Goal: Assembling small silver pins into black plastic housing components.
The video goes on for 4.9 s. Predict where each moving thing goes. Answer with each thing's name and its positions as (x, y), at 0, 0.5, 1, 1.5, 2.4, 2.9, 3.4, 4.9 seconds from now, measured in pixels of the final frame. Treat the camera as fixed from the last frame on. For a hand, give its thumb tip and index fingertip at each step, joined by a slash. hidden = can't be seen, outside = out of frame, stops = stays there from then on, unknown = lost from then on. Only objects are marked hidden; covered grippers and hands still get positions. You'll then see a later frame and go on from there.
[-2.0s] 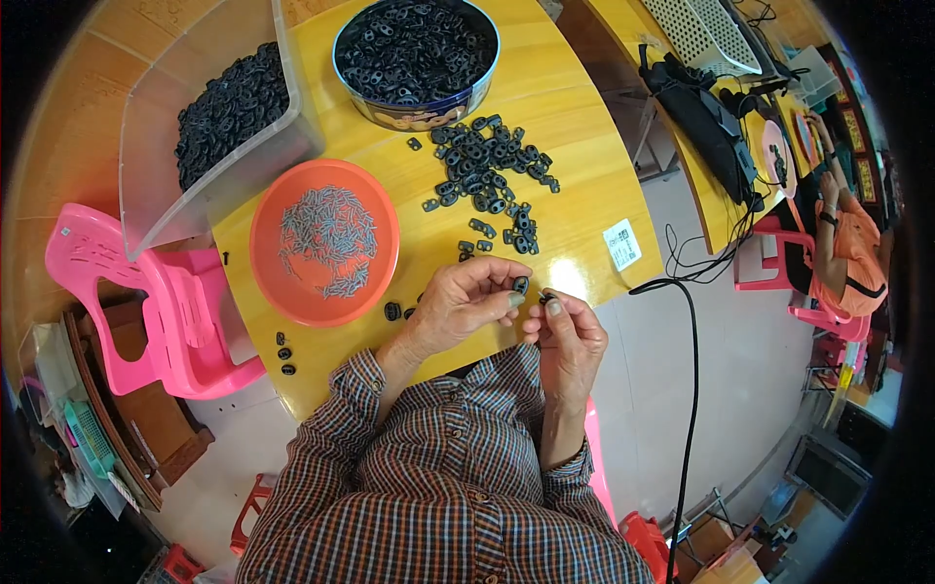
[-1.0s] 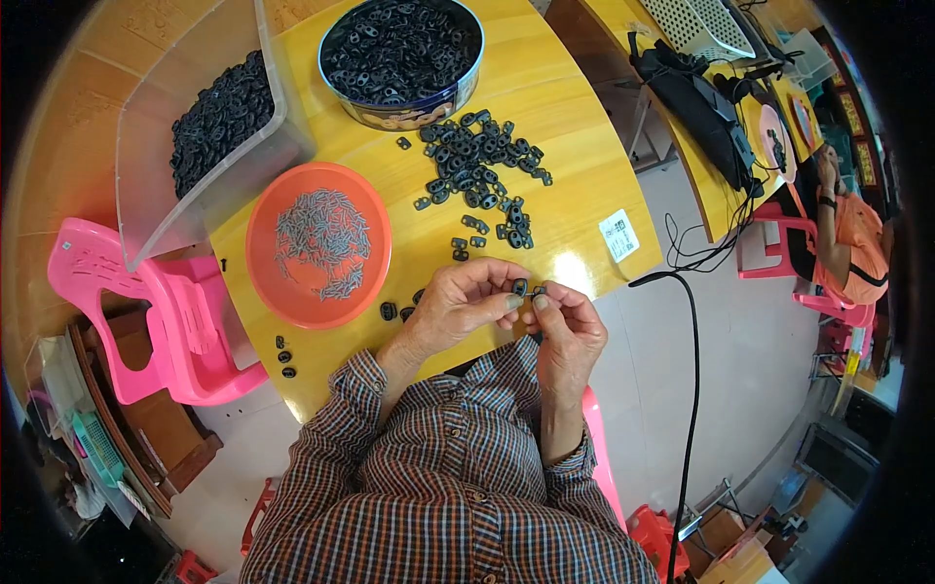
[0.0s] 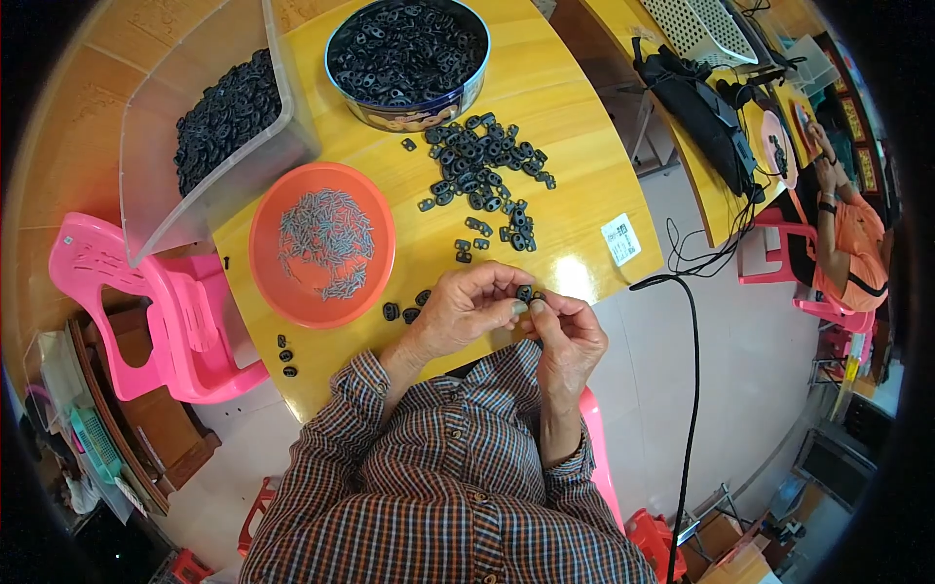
left hand: (513, 303)/(527, 281) (513, 305)/(527, 284) (509, 306)/(523, 287) (509, 314)/(527, 294) (512, 312)/(526, 293) (507, 311)/(522, 293) (504, 316)/(524, 301) (499, 306)/(513, 289)
right hand: (540, 305)/(547, 295) (537, 306)/(543, 300) (535, 308)/(534, 299) (535, 309)/(536, 301) (537, 307)/(537, 302) (531, 312)/(535, 307) (524, 315)/(530, 315) (533, 312)/(518, 313)

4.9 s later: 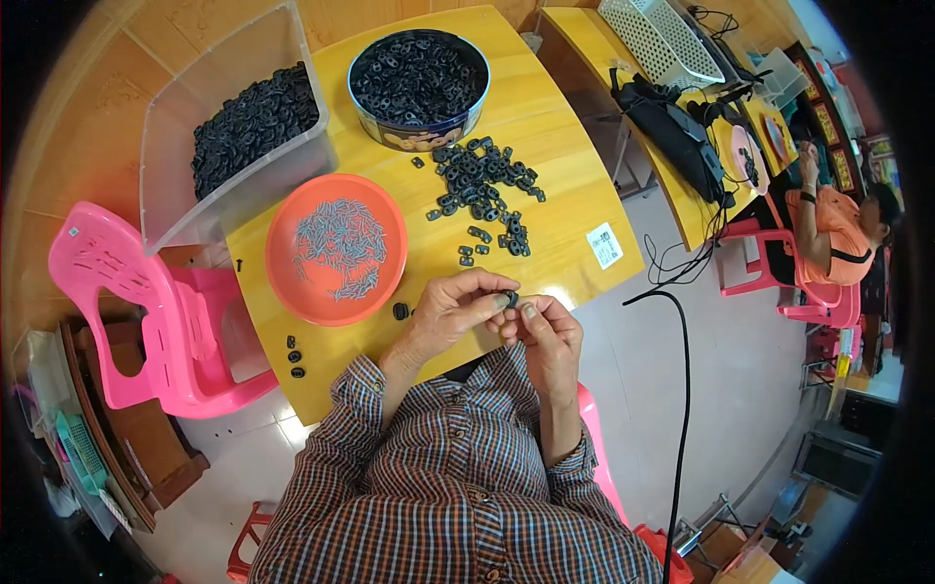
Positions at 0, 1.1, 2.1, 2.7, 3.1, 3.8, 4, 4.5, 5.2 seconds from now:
black oval plastic housing: (510, 299) (501, 314) (421, 314) (422, 314) hidden hidden hidden hidden hidden
small black plastic insert: (466, 261) (466, 261) (466, 261) (466, 261) (466, 261) (469, 266) (478, 266) (462, 298) (441, 310)
left hand: (500, 302)/(512, 287) (500, 326)/(505, 308) (414, 326)/(414, 315) (406, 336)/(397, 309) (419, 338)/(410, 303) (441, 344)/(418, 306) (444, 339)/(419, 300) (440, 313)/(437, 297) (435, 313)/(445, 312)
right hand: (531, 306)/(518, 308) (515, 315)/(514, 324) (472, 319)/(471, 324) (479, 318)/(460, 286) (451, 330)/(429, 298) (479, 271)/(484, 264) (487, 269)/(492, 271) (477, 290)/(471, 302) (452, 313)/(451, 312)

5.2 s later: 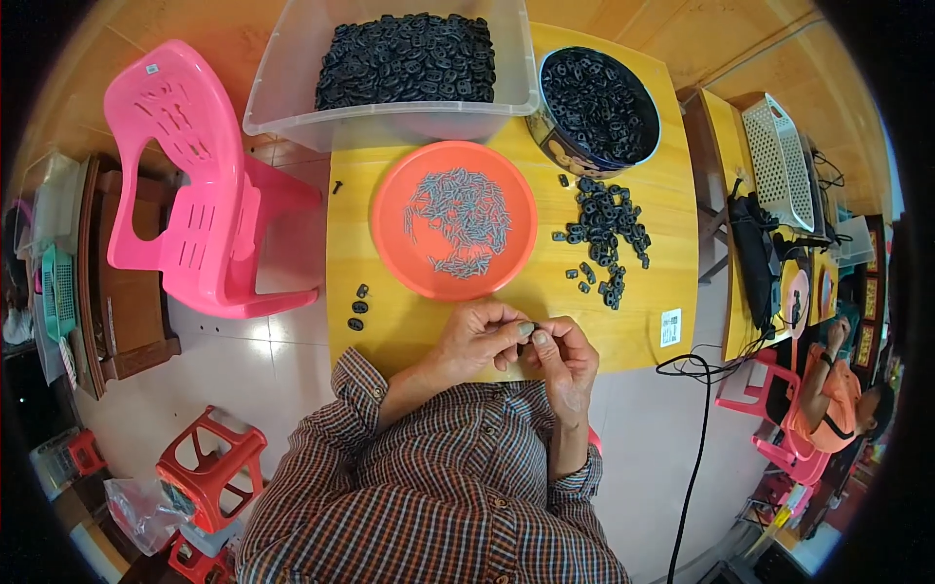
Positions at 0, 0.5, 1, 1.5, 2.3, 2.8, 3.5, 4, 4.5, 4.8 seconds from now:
small black plastic insert: (535, 328) (538, 324) (537, 321) (538, 321) (538, 321) (540, 318) (546, 314) (553, 323) (561, 319) (561, 319)
small silver pin: hidden hidden hidden hidden hidden hidden (489, 268) (524, 286) (552, 310) (554, 311)
left hand: (524, 327)/(530, 330) (482, 299)/(478, 276) (480, 297)/(478, 278) (468, 279)/(468, 271) (490, 298)/(486, 273) (490, 299)/(491, 285) (478, 273)/(480, 266) (523, 295)/(527, 298) (543, 304)/(548, 309) (543, 308)/(548, 310)
right hand: (540, 334)/(537, 333) (545, 329)/(543, 331) (544, 326)/(542, 328) (544, 327)/(541, 330) (545, 325)/(542, 330) (547, 321)/(543, 323) (555, 318)/(546, 316) (560, 328)/(552, 332) stops

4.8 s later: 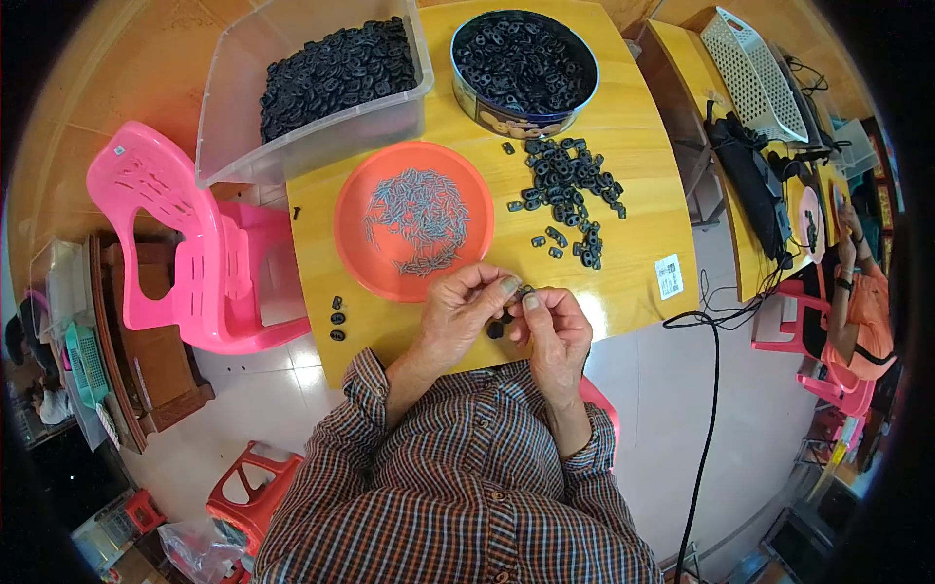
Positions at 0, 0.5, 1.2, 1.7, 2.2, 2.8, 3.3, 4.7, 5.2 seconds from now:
small black plastic insert: (526, 292) (529, 290) (529, 290) (529, 293) (539, 295) (600, 289) (591, 287) (574, 283) (565, 283)
black oval plastic housing: hidden hidden hidden hidden hidden hidden (566, 260) (545, 278) (541, 275)
left hand: (507, 284)/(515, 285) (508, 286)/(515, 287) (511, 281)/(520, 284) (511, 286)/(518, 287) (524, 292)/(531, 291) (581, 275)/(589, 264) (558, 266)/(562, 256) (535, 285)/(548, 269) (534, 284)/(544, 265)
right hand: (533, 300)/(528, 302) (536, 298)/(529, 300) (537, 297)/(529, 300) (536, 299)/(534, 305) (543, 300)/(542, 310) (607, 294)/(599, 301) (600, 291)/(593, 299) (577, 290)/(575, 291) (569, 290)/(564, 284)

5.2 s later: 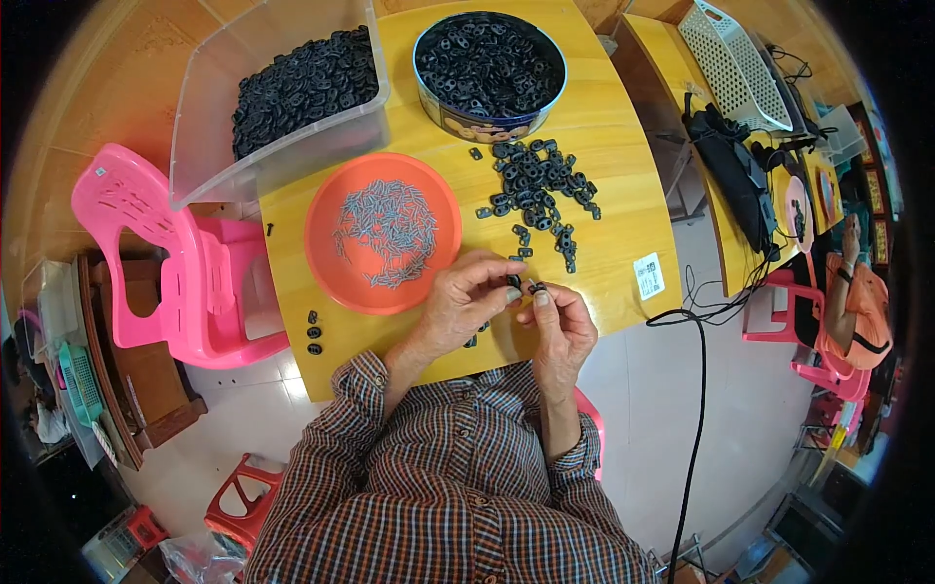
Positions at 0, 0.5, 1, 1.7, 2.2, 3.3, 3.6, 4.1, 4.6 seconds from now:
black oval plastic housing: (514, 282) (516, 279) (519, 281) (521, 287) (520, 284) (520, 282) (522, 285) (521, 289) (523, 299)

